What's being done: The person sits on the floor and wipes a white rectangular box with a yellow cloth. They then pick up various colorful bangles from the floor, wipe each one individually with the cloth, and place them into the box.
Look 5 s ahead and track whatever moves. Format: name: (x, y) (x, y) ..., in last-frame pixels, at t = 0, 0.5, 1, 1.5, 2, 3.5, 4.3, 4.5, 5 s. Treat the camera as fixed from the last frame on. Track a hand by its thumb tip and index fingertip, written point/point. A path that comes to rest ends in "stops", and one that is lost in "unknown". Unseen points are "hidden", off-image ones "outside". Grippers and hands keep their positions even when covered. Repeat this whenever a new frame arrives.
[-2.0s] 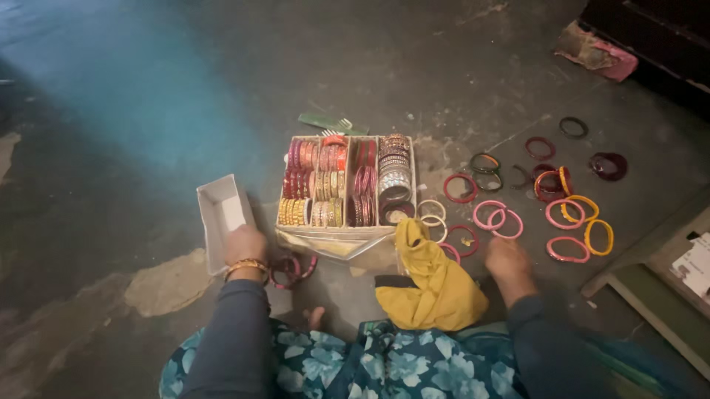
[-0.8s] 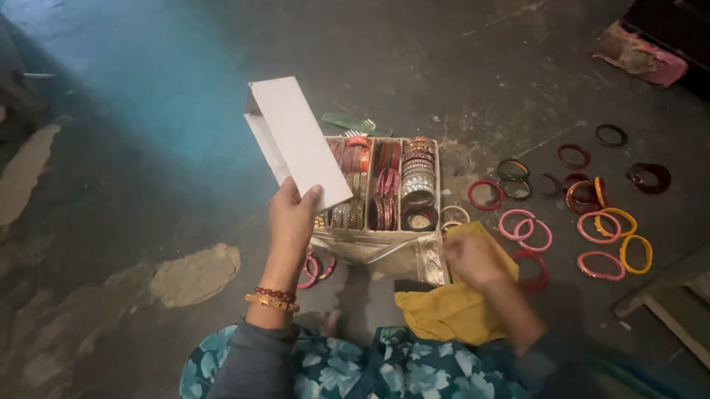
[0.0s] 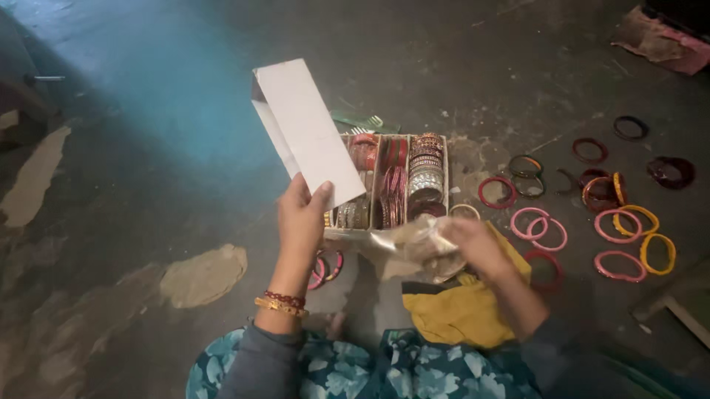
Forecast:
white rectangular box: (306, 135) (265, 115) (232, 100) (314, 118) (353, 144) (327, 143) (342, 148) (358, 155) (369, 172)
yellow cloth: (466, 304) (466, 304) (466, 304) (466, 304) (470, 289) (438, 280) (438, 280) (465, 284) (467, 295)
clear gold-trimmed bangle case lid: (399, 248) (384, 251) (362, 171) (373, 169) (390, 168) (359, 143) (354, 144) (365, 165) (365, 165)
left hand: (327, 184)/(324, 171) (297, 172)/(296, 156) (272, 153)/(272, 140) (334, 169)/(326, 139) (363, 195)/(357, 163) (345, 182)/(335, 159) (353, 190)/(348, 166) (355, 177)/(355, 167) (363, 190)/(368, 179)
right hand: (443, 224)/(434, 229) (441, 231)/(428, 221) (382, 191)/(385, 163) (421, 170)/(420, 161) (481, 241)/(492, 242) (396, 141)/(391, 121) (388, 151)/(392, 136) (463, 230)/(473, 229) (498, 264)/(497, 254)

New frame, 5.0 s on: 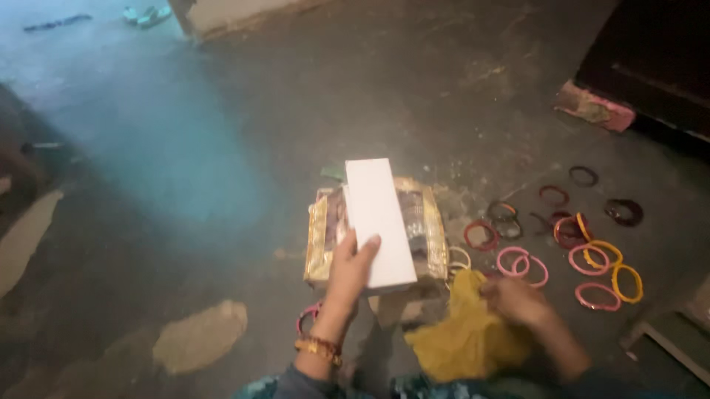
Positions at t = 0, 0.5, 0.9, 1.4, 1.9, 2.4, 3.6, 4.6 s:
white rectangular box: (379, 224) (408, 230) (443, 206) (405, 226) (414, 235) (467, 290) (438, 275) (437, 276)
yellow cloth: (468, 332) (479, 261) (471, 247) (440, 260) (488, 256) (528, 225) (537, 254) (509, 273)
left hand: (376, 240)/(378, 230) (411, 247)/(413, 231) (413, 248)/(432, 255) (364, 245)/(393, 238) (407, 267)/(401, 263) (466, 309)/(463, 277) (463, 328)/(479, 314) (454, 343)/(464, 313)
right hand: (490, 304)/(488, 295) (476, 250)/(478, 238) (446, 249)/(447, 247) (421, 286)/(434, 261) (436, 286)/(461, 254) (517, 227)/(544, 211) (498, 224)/(488, 225) (470, 240)/(468, 238)

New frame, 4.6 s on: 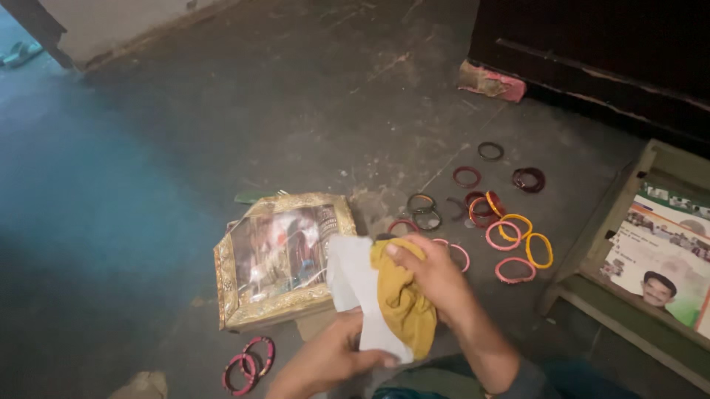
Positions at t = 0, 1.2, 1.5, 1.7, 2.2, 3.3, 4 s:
white rectangular box: (364, 295) (370, 229) (401, 252) (368, 226) (416, 269) (381, 285) (366, 282)
yellow cloth: (404, 297) (392, 280) (433, 246) (383, 284) (456, 242) (440, 287) (431, 290)
left hand: (391, 364)/(398, 326) (389, 308)/(393, 294) (414, 324)/(415, 295) (386, 302)/(384, 290) (425, 369)/(430, 285) (404, 332)/(421, 303) (416, 318)/(412, 299)
right hand: (388, 249)/(390, 244) (393, 249)/(401, 218) (425, 216)/(436, 201) (382, 284)/(387, 250) (449, 205)/(459, 195) (411, 228)/(425, 209) (415, 223)/(422, 212)

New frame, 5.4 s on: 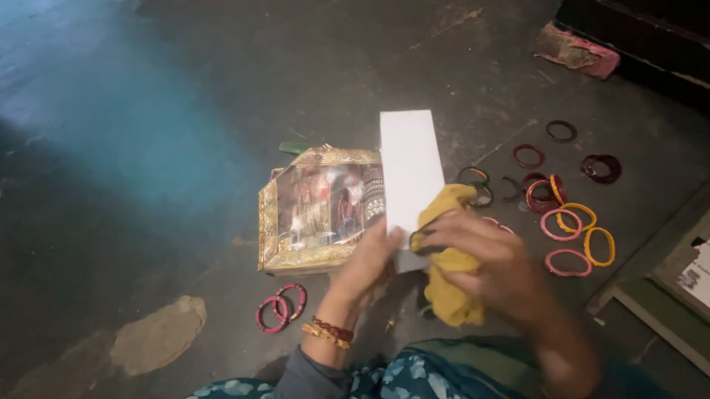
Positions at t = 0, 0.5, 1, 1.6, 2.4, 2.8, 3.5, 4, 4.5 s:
white rectangular box: (413, 186) (469, 204) (472, 217) (413, 178) (465, 220) (446, 226) (441, 259) (427, 230) (449, 248)
yellow cloth: (451, 257) (498, 229) (511, 224) (454, 246) (511, 247) (488, 259) (482, 229) (469, 214) (529, 206)
left hand: (403, 227)/(419, 213) (462, 287)/(463, 266) (454, 305)/(461, 282) (416, 236)/(420, 222) (412, 244)/(422, 233) (442, 267)/(417, 202) (419, 248)/(434, 254) (391, 233)/(420, 233) (423, 244)/(435, 235)
right hand: (444, 269)/(430, 242) (499, 189)/(501, 167) (505, 200)/(504, 179) (467, 216)/(452, 204) (514, 193)/(501, 182) (467, 207)/(476, 191) (532, 172)/(505, 168) (473, 231)/(489, 201) (481, 230)/(477, 223)

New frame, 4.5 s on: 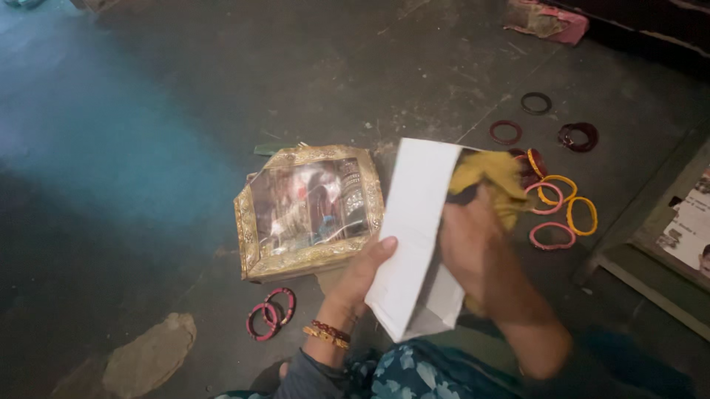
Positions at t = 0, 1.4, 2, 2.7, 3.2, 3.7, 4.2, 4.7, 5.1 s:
white rectangular box: (422, 238) (396, 203) (424, 228) (433, 241) (429, 230) (410, 215) (408, 234) (400, 230) (433, 233)
yellow cloth: (488, 188) (447, 209) (478, 205) (495, 208) (460, 311) (448, 320) (436, 328) (416, 333) (437, 303)
left hand: (393, 238)/(409, 225) (362, 212)/(395, 220) (393, 221)/(417, 223) (411, 237)/(409, 195) (404, 232)/(410, 189) (386, 217)/(388, 180) (379, 226)/(392, 196) (374, 209)/(399, 208) (436, 296)/(411, 188)
right hand: (444, 218)/(439, 211) (416, 249)/(420, 232) (467, 197)/(458, 183) (429, 219)/(430, 197) (423, 234)/(427, 209) (415, 240)/(406, 223) (397, 297)/(374, 279) (387, 291)/(374, 271) (448, 226)/(427, 226)

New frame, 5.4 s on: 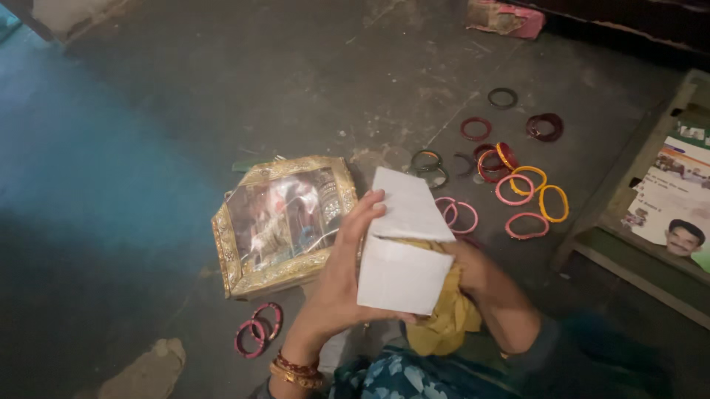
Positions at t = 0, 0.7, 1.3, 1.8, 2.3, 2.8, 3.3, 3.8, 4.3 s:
white rectangular box: (406, 242) (387, 243) (356, 234) (415, 196) (404, 199) (362, 194) (347, 178) (390, 158) (391, 155)
yellow cloth: (444, 310) (404, 313) (397, 310) (410, 277) (382, 286) (391, 280) (387, 306) stops
left hand: (419, 325)/(381, 203) (378, 266)/(368, 218) (351, 249)/(347, 216) (361, 247)/(365, 216) (337, 231)/(362, 220) (323, 226)/(320, 206) (353, 241)/(317, 194) (372, 284)/(346, 233) (329, 261)/(316, 232)
right hand: (424, 236)/(409, 235) (397, 229)/(386, 219) (373, 285)/(363, 276) (394, 225)/(379, 223) (374, 255)/(369, 245) (399, 246)/(372, 226) (425, 190)/(402, 199) (416, 173)/(408, 180) (403, 149)/(404, 159)

